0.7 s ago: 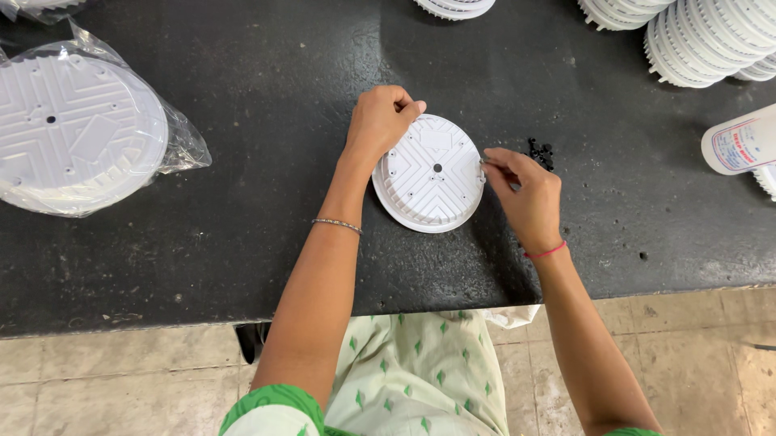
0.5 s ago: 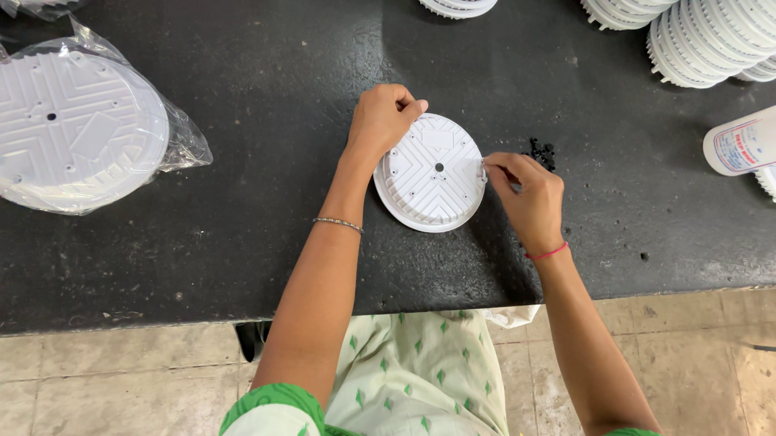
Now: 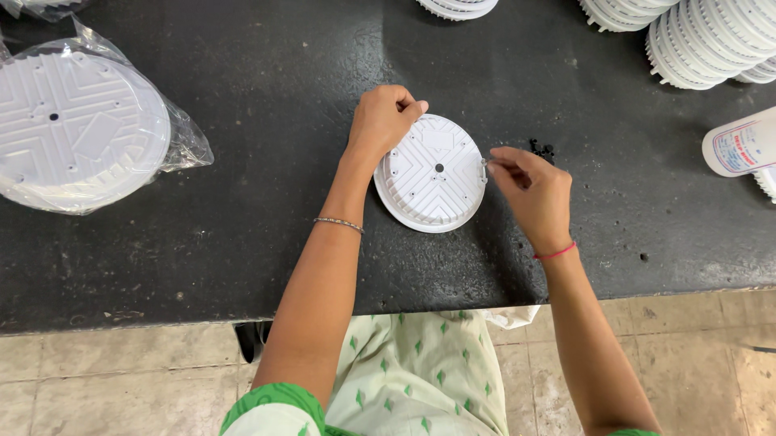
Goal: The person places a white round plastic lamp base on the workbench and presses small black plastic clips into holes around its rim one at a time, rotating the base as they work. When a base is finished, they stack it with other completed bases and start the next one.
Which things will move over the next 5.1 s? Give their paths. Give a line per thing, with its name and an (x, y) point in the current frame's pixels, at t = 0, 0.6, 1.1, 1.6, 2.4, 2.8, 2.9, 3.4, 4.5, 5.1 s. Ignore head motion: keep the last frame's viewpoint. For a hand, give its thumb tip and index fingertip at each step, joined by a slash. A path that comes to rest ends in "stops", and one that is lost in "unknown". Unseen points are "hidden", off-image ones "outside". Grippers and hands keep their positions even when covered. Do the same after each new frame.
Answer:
small metal screw: (489, 161) (488, 160) (424, 155) (404, 151) (405, 154) (403, 152) (402, 152) (403, 152) (403, 173) (404, 173)
left hand: (423, 106)/(414, 114) (439, 114)/(424, 114) (441, 123)/(426, 116) stops
right hand: (493, 166)/(495, 151) (489, 165)/(493, 155) (434, 161)/(433, 149) (413, 156)/(410, 143) (415, 157)/(410, 144) (409, 157)/(407, 143) (409, 158)/(408, 145) (412, 159)/(411, 146) (411, 175)/(408, 164) (414, 176)/(408, 166)

